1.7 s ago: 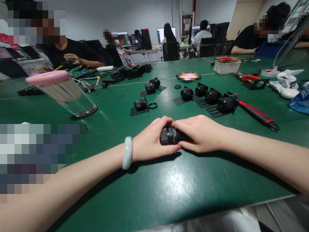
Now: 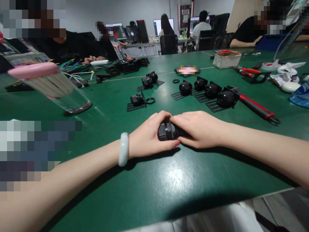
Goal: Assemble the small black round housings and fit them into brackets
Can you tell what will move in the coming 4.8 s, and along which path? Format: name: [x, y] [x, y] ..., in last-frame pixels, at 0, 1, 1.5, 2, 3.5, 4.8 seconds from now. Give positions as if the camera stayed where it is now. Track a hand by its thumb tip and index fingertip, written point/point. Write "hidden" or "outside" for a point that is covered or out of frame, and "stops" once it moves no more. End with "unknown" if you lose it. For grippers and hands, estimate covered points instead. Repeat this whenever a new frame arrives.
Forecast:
right hand: [179, 139]/[173, 128] [177, 141]/[173, 128] [178, 141]/[174, 126] [178, 137]/[172, 122] [179, 138]/[172, 122] [177, 140]/[172, 124]

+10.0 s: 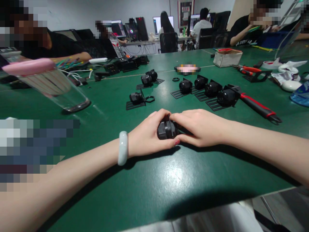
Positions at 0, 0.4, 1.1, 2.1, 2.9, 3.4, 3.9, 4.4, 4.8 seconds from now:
black round housing with pronged bracket and lock nut: [167, 130] [167, 130] [167, 131] [166, 124] [184, 101] [186, 99] [185, 99] [186, 99] [177, 109]
black round housing with pronged bracket: [136, 98] [136, 98] [136, 98] [136, 98] [134, 102] [135, 100] [141, 101] [150, 108] [134, 99]
black lock ring: [150, 99] [150, 99] [150, 99] [150, 99] [150, 99] [148, 100] [155, 104] [165, 112] [149, 102]
left hand: [180, 141]/[174, 122] [178, 143]/[174, 122] [177, 145]/[172, 124] [169, 136]/[171, 108] [148, 110]/[141, 92] [147, 111]/[146, 102] [151, 119]/[152, 105] [160, 130]/[164, 113] [148, 114]/[146, 104]
right hand: [177, 140]/[170, 124] [179, 127]/[173, 113] [179, 118]/[180, 111] [174, 137]/[160, 121] [191, 104]/[179, 93] [192, 104]/[181, 91] [193, 106]/[181, 90] [192, 105]/[181, 91] [184, 115]/[170, 101]

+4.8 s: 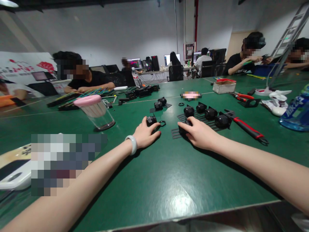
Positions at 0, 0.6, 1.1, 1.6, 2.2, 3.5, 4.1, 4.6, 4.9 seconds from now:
black round housing with pronged bracket and lock nut: [184, 130] [179, 138] [173, 141] [168, 140] [161, 140] [157, 150] [157, 153] [156, 152] [155, 151]
adjustable wrench with red and black handle: [244, 126] [244, 126] [243, 123] [243, 120] [224, 115] [196, 149] [195, 151] stops
left hand: [161, 133]/[160, 124] [180, 150]/[182, 129] [178, 150]/[178, 134] [174, 149]/[174, 133] [161, 144]/[167, 127] [152, 132]/[168, 133] [152, 134]/[165, 140] [149, 135]/[163, 139] [147, 135]/[163, 137]
right hand: [189, 134]/[178, 123] [241, 103]/[247, 107] unknown

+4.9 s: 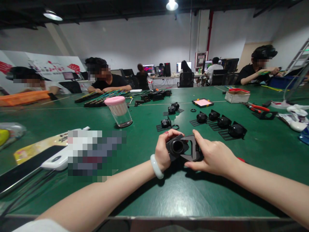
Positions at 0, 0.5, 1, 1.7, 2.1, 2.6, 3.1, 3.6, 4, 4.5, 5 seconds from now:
black round housing with pronged bracket and lock nut: [176, 148] [176, 148] [179, 154] [179, 156] [179, 155] [178, 155] [177, 154] [179, 150] [185, 148] [186, 146] [191, 144]
adjustable wrench with red and black handle: [211, 153] [211, 152] [214, 149] [213, 151] [213, 151] [213, 152] [212, 153] [215, 147] [253, 111] [259, 119] [255, 123]
left hand: [169, 133]/[182, 137] [168, 133]/[181, 135] [175, 138]/[187, 144] [176, 138]/[188, 147] [177, 138]/[187, 148] [175, 138]/[185, 148] [174, 138]/[184, 148] [174, 134]/[182, 142] [185, 138]/[187, 140] [191, 142]/[191, 139] [195, 152]/[195, 134]
right hand: [188, 164]/[194, 131] [188, 163]/[194, 131] [195, 165]/[194, 132] [195, 168]/[194, 135] [195, 168]/[194, 135] [193, 168]/[194, 136] [192, 169]/[194, 136] [193, 162]/[195, 130] [225, 112]/[243, 91] [240, 117]/[258, 111] [237, 119]/[251, 121]

